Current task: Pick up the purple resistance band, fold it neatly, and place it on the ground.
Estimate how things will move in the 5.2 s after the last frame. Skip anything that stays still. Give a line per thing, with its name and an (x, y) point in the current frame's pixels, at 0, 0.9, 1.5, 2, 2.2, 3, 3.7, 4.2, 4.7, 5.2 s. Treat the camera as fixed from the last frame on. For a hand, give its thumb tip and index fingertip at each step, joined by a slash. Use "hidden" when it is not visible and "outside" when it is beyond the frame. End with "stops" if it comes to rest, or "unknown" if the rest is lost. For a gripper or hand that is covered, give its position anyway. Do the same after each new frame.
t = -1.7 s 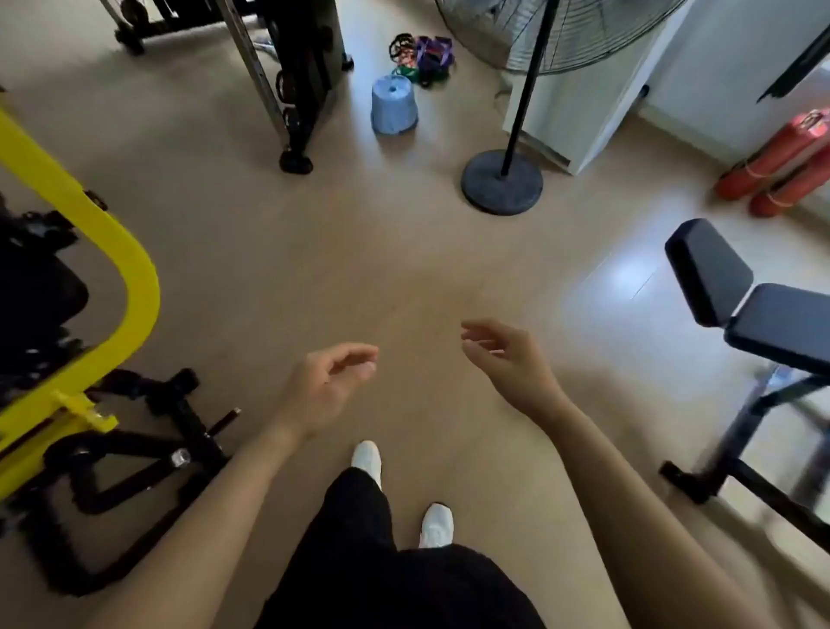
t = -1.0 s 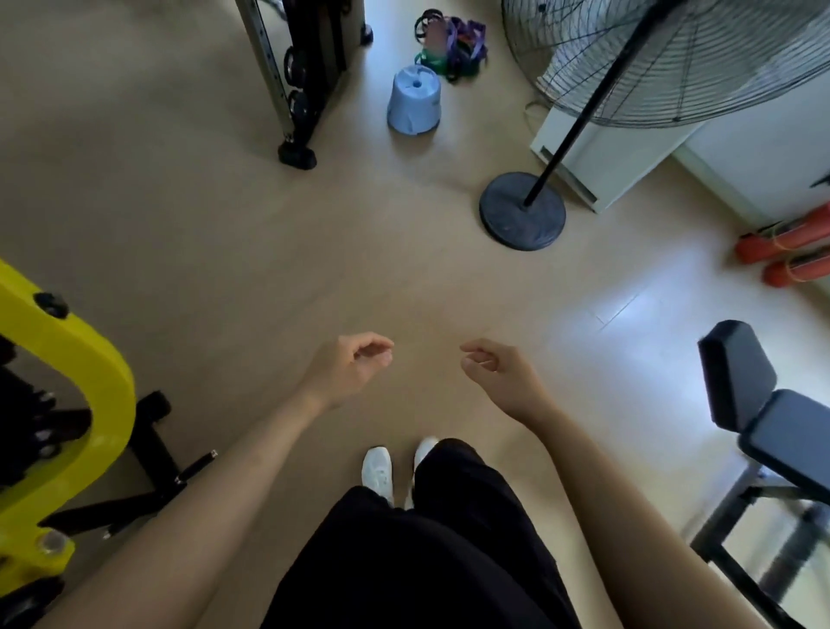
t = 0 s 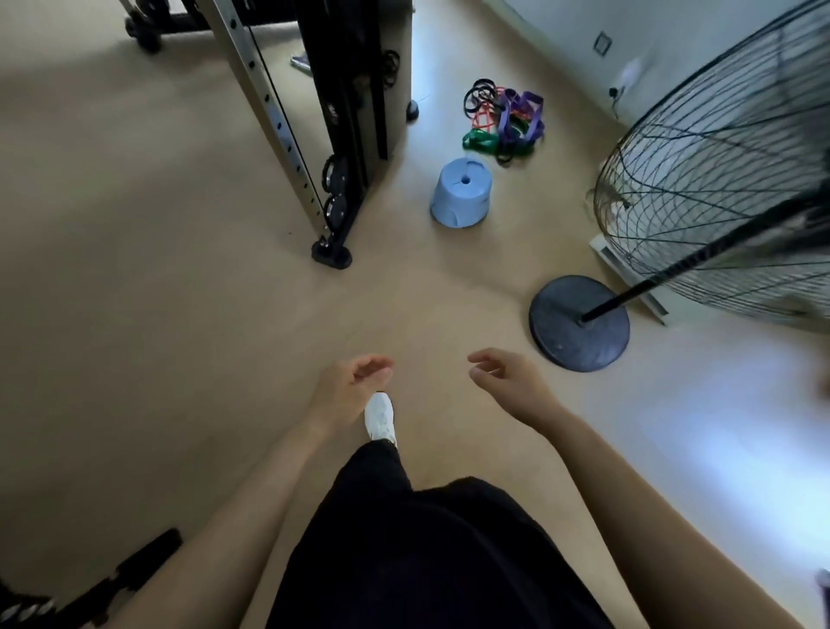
purple resistance band: (519, 118) (519, 118) (519, 118) (519, 118) (519, 118) (519, 118) (516, 117) (525, 75) (535, 33) (536, 39)
left hand: (387, 373)/(395, 364) (416, 72)/(423, 74) outside outside outside (516, 59)/(517, 64) (504, 112)/(506, 107) (522, 43)/(522, 40) outside outside
right hand: (474, 371)/(469, 361) (475, 108)/(471, 108) (542, 12)/(541, 19) outside outside (529, 68)/(529, 73) (517, 122)/(517, 121) (534, 58)/(537, 56) outside (540, 4)/(542, 1)

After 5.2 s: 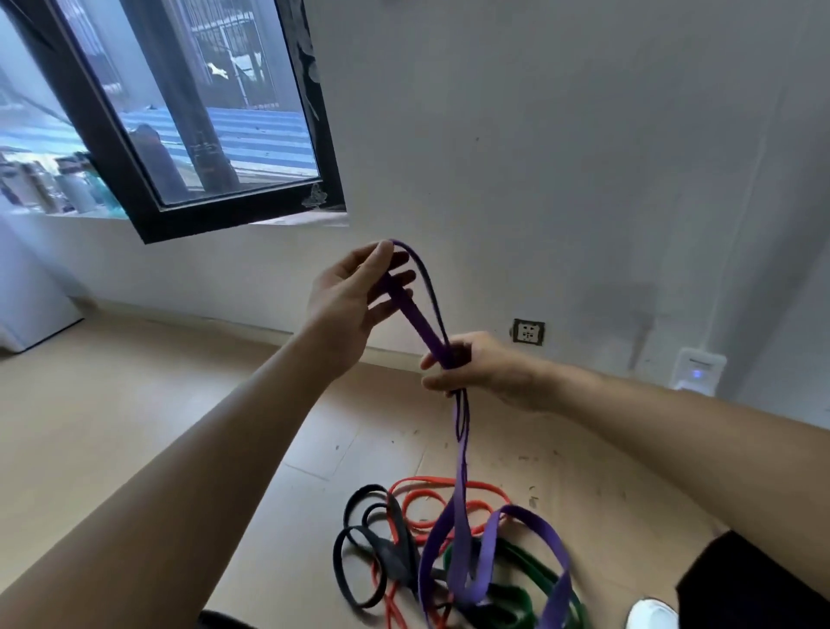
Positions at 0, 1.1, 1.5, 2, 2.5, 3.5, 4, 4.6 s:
purple resistance band: (460, 447) (505, 462) (490, 447) (493, 393) (506, 397) (460, 418) (490, 413) (475, 443)
left hand: (389, 251)/(397, 253) (454, 387)/(448, 350) (456, 363)/(454, 364) (372, 306)/(380, 310) (407, 379)/(408, 367) (421, 356)/(427, 352) (403, 337)/(404, 335) (432, 346)/(434, 333)
right hand: (427, 384)/(422, 368) (468, 379)/(457, 349) (473, 388)/(455, 358) (475, 376)/(461, 364) (478, 375)/(455, 356) (464, 379)/(445, 358) (465, 373)/(457, 359) (459, 392)/(448, 370)

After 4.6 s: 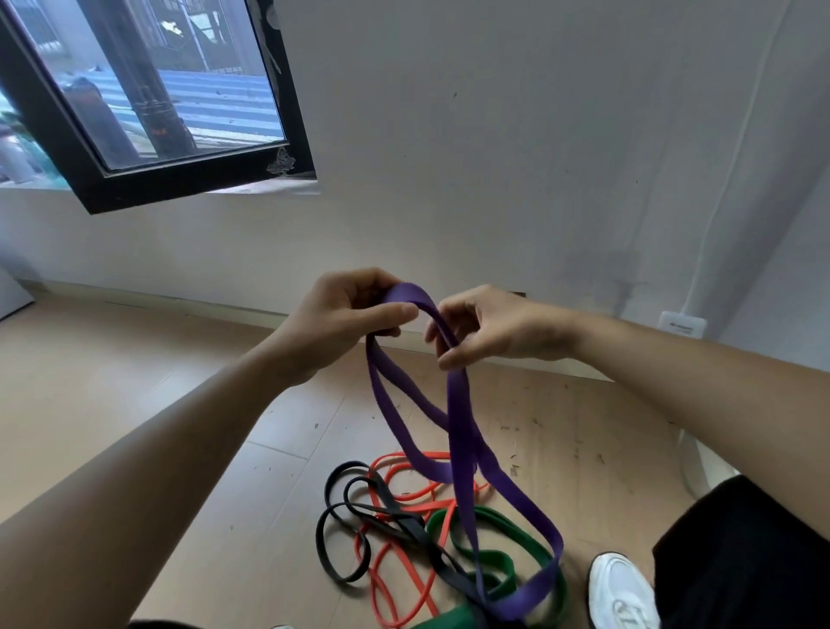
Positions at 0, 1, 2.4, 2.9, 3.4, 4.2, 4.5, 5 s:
purple resistance band: (458, 415) (438, 398) (424, 387) (397, 370) (408, 323) (429, 354) (426, 345) (405, 330)
left hand: (410, 312)/(412, 299) (414, 285)/(414, 275) (390, 241)/(392, 240) (361, 202)/(366, 203) (281, 201)/(299, 210) (407, 373)/(411, 345) (421, 362)/(416, 349) (377, 352)/(376, 343)
right hand: (440, 362)/(428, 339) (440, 330)/(434, 307) (399, 333)/(386, 315) (368, 344)/(360, 338) (405, 357)/(392, 318) (424, 360)/(404, 322) (433, 368)/(412, 332) (418, 353)/(404, 344)

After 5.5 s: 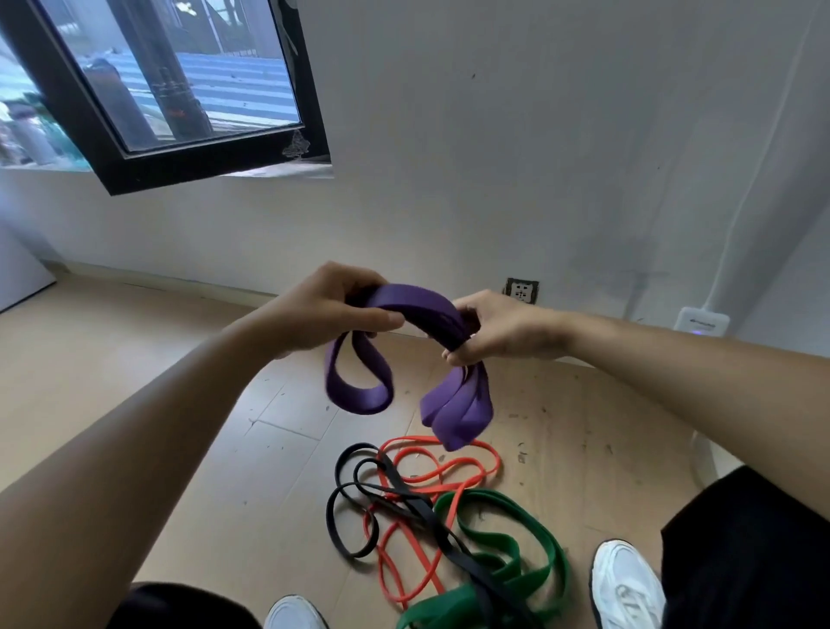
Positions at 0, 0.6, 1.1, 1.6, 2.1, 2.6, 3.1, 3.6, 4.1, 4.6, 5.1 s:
purple resistance band: (421, 311) (426, 318) (426, 319) (404, 296) (397, 258) (422, 304) (424, 350) (434, 339) (418, 309) (399, 321) (426, 300)
left hand: (401, 320)/(398, 312) (419, 328)/(416, 319) (415, 339)/(408, 333) (401, 292)/(406, 281) (398, 264)/(394, 239) (417, 335)/(407, 321) (428, 285)/(421, 282) (413, 247)/(413, 247) (380, 257)/(381, 254) (366, 228)/(369, 240) (364, 232)/(369, 249)
right hand: (453, 360)/(438, 340) (454, 348)/(436, 330) (461, 336)/(447, 316) (438, 366)/(419, 337) (416, 317)/(411, 306) (437, 320)/(429, 299) (427, 339)/(434, 262) (397, 318)/(420, 268) (426, 297)/(427, 264) (365, 330)/(386, 280) (423, 334)/(435, 279)

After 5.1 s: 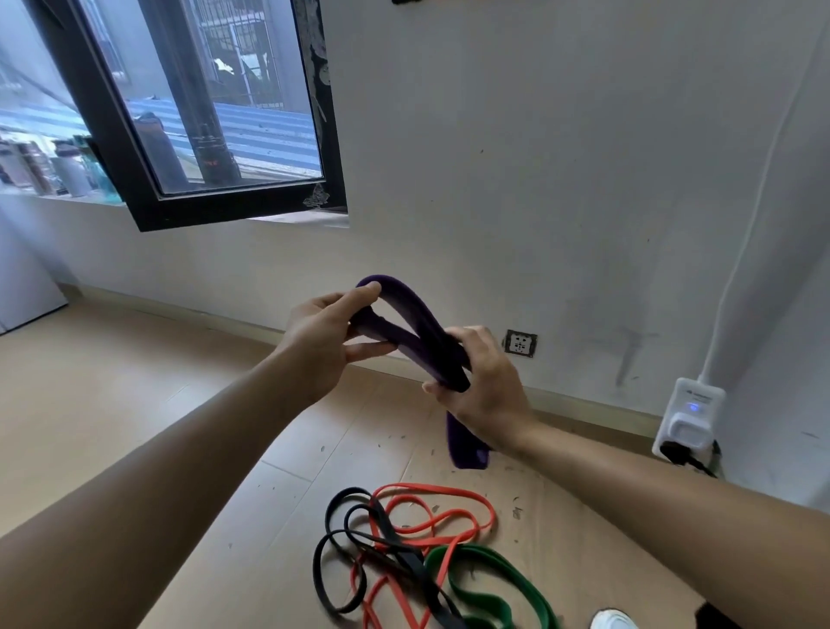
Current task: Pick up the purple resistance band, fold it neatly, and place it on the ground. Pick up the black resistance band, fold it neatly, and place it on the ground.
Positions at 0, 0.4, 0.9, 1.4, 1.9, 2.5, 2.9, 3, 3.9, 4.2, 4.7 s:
purple resistance band: (431, 353) (452, 403) (473, 450) (466, 437) (471, 438) (485, 442) stops
black resistance band: (396, 553) (396, 553) (396, 553) (396, 553) (396, 553) (413, 592) (407, 592) (401, 584) (416, 500) (432, 434) (456, 431)
left hand: (379, 289)/(382, 303) (396, 386)/(402, 391) (438, 445)/(436, 448) (440, 439)/(433, 424) (431, 459)/(430, 447) (400, 582)/(411, 554) (400, 577)/(406, 563) (402, 563)/(400, 551) (402, 369)/(414, 362) (387, 306)/(402, 298) (334, 294)/(347, 292)
right hand: (426, 384)/(440, 333) (485, 428)/(477, 396) (507, 459)/(497, 446) (483, 452)/(485, 420) (485, 463)/(487, 419) (475, 550)/(465, 541) (477, 591)/(463, 566) (477, 579)/(462, 549) (411, 417)/(400, 397) (410, 379)/(403, 367) (446, 403)/(432, 393)

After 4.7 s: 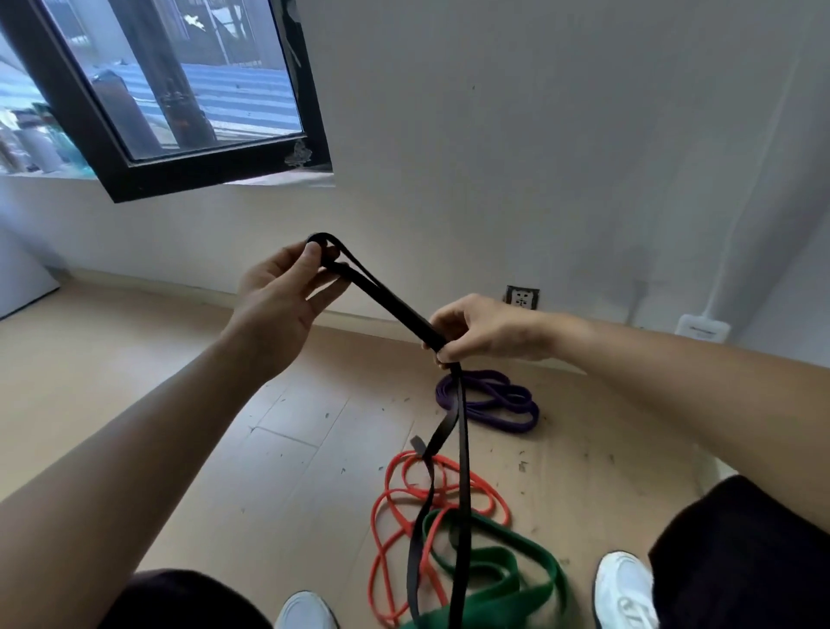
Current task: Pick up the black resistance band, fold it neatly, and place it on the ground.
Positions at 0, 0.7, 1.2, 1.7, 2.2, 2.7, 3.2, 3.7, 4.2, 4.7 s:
black resistance band: (455, 389) (482, 342) (458, 379) (468, 366) (463, 360) (481, 339) (465, 395) (421, 387) (434, 350) (469, 317)
left hand: (314, 249)/(329, 247) (305, 350)/(315, 340) (402, 325)/(414, 302) (427, 331)/(434, 315) (400, 278)/(410, 264) (370, 323)/(380, 317) (417, 308)/(421, 309) (399, 278)/(406, 277) (334, 241)/(347, 241) (379, 301)/(387, 292)
right hand: (443, 360)/(428, 351) (461, 301)/(446, 296) (437, 306)/(424, 291) (450, 327)/(434, 296) (457, 338)/(438, 333) (467, 286)/(446, 273) (453, 314)/(431, 303) (426, 338)/(412, 315) (417, 333)/(414, 321) (441, 260)/(432, 249)

